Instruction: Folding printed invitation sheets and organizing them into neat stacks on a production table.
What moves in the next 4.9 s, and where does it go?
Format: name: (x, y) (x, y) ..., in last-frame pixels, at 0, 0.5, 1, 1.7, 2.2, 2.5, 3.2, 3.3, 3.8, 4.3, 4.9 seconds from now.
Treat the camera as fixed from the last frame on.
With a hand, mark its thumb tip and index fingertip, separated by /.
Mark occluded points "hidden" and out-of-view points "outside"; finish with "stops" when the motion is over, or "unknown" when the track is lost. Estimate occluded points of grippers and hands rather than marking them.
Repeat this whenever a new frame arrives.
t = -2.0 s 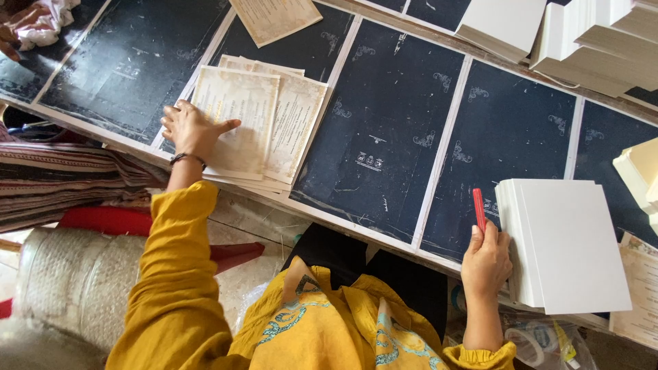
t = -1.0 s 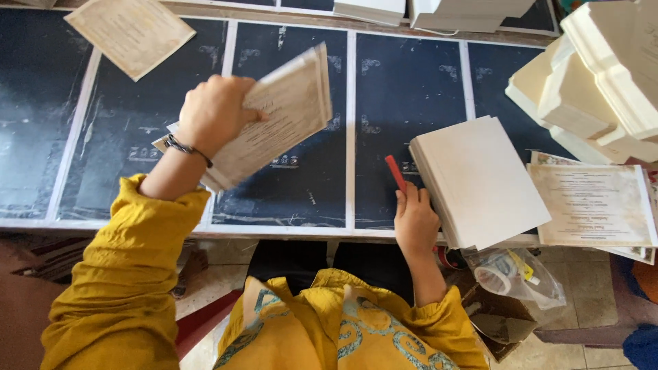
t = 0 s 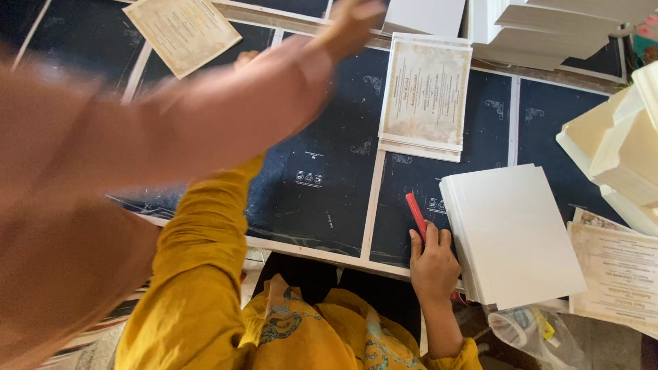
folded printed invitation sheet: (182, 31) (182, 31) (182, 31) (182, 31) (181, 28) (179, 27) (191, 19) (222, 23) (352, 211) (357, 234) (327, 217)
red folding stick: (419, 221) (418, 224) (419, 225) (417, 225) (415, 226) (414, 224) (411, 222) (411, 222) (432, 246) (500, 222) (447, 179)
left hand: (316, 18)/(314, 31) (341, 184)/(334, 160) (344, 194)/(335, 170) (292, 140)/(290, 136) (181, 78)/(185, 78) (169, 77)/(172, 76) (200, 50)/(195, 45) (236, 36)/(227, 33) (388, 204)/(394, 203) (267, 149)/(275, 152) (261, 144)/(260, 134)
right hand: (412, 233)/(427, 226) (414, 236)/(424, 228) (413, 239)/(424, 230) (409, 234)/(425, 235) (408, 232)/(424, 238) (409, 231)/(423, 238) (405, 233)/(423, 234) (406, 233)/(423, 234) (402, 235)/(410, 224) (465, 219)/(471, 218) (443, 202)/(448, 194)

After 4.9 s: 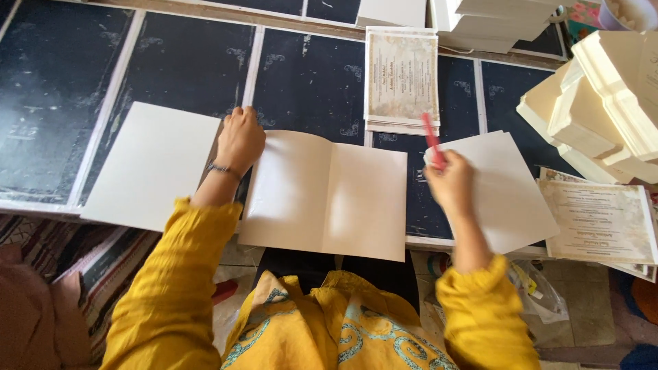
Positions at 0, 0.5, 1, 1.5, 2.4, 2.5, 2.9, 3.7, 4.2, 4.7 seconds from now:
folded printed invitation sheet: (327, 195) (329, 193) (322, 187) (321, 187) (321, 186) (322, 187) (324, 192) (342, 182) stops
blank white card: (498, 191) (501, 195) (406, 182) (371, 190) (367, 191) (367, 191) (370, 198) hidden hidden hidden
red folding stick: (434, 146) (558, 175) (471, 206) (426, 200) (411, 187) (411, 187) (412, 195) (388, 197) (329, 221) (322, 219)
left hand: (258, 129)/(255, 120) (339, 255)/(340, 229) (345, 222)/(342, 205) (326, 226)/(323, 209) (327, 226)/(326, 209) (329, 226)/(328, 212) (298, 269)/(302, 245) (360, 222)/(354, 187) (363, 271)/(375, 254) (358, 271)/(374, 257)
right hand: (432, 167)/(436, 160) (520, 192)/(556, 191) (440, 209)/(458, 192) (402, 203)/(414, 190) (396, 207)/(408, 200) (396, 208)/(408, 200) (398, 217)/(411, 210) (371, 223)/(388, 208) (325, 213)/(299, 208) (316, 214)/(302, 202)

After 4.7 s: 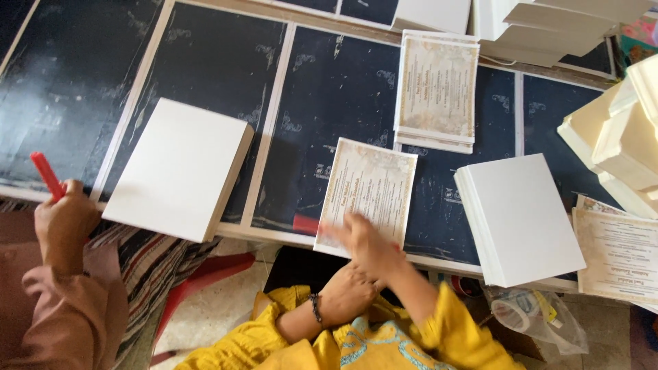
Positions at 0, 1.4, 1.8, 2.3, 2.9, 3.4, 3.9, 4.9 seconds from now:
folded printed invitation sheet: (367, 197) (414, 103) (439, 90) stops
red folding stick: (344, 233) (432, 201) (432, 198) (429, 202) stops
left hand: (377, 290)/(395, 277) (392, 137)/(391, 124) (389, 194)/(384, 168) (379, 225)/(377, 193) stops
right hand: (338, 227)/(324, 215) (439, 215)/(440, 202) (439, 217)/(441, 203) (434, 213)/(440, 206) (431, 214)/(439, 206) (433, 218)/(438, 207) stops

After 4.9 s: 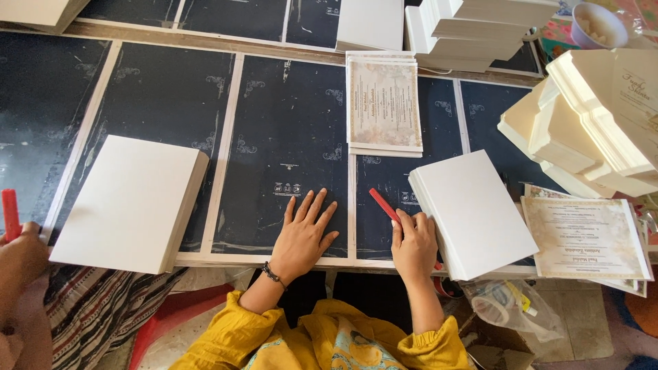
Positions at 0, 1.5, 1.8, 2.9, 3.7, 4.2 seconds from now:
left hand: (338, 233)/(336, 206) (298, 211)/(300, 224) (296, 210)/(300, 234) (286, 209)/(283, 237) (301, 221)/(303, 228) (310, 221)/(314, 223)

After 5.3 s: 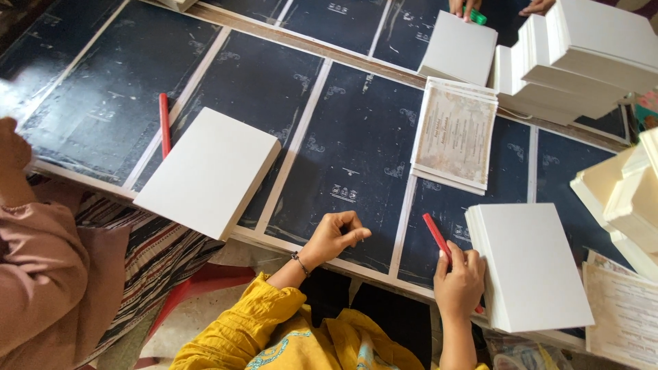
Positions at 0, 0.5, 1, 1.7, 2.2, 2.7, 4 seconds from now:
left hand: (369, 232)/(358, 238) (365, 224)/(372, 220) (363, 217)/(367, 228) (349, 214)/(362, 200) (354, 216)/(365, 208) (356, 214)/(367, 212) (359, 214)/(368, 214)
right hand: (445, 252)/(448, 243) (442, 254)/(447, 245) (442, 251)/(446, 245) (442, 250)/(445, 245) (442, 251)/(446, 246) (443, 251)/(455, 257) (438, 251)/(450, 255)

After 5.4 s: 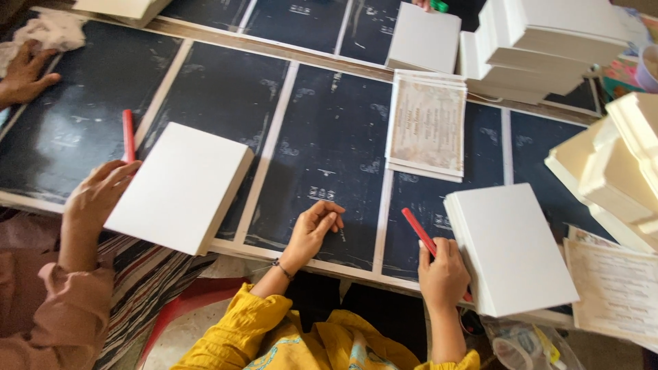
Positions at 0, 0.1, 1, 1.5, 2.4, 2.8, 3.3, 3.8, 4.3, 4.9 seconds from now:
left hand: (334, 213)/(343, 213) (335, 214)/(343, 213) (333, 213)/(343, 214) (334, 214)/(343, 215) (335, 214)/(344, 214) (335, 214)/(344, 214) (335, 214)/(344, 214) (335, 215)/(345, 215) (339, 216)/(345, 214) (332, 181)/(327, 164)

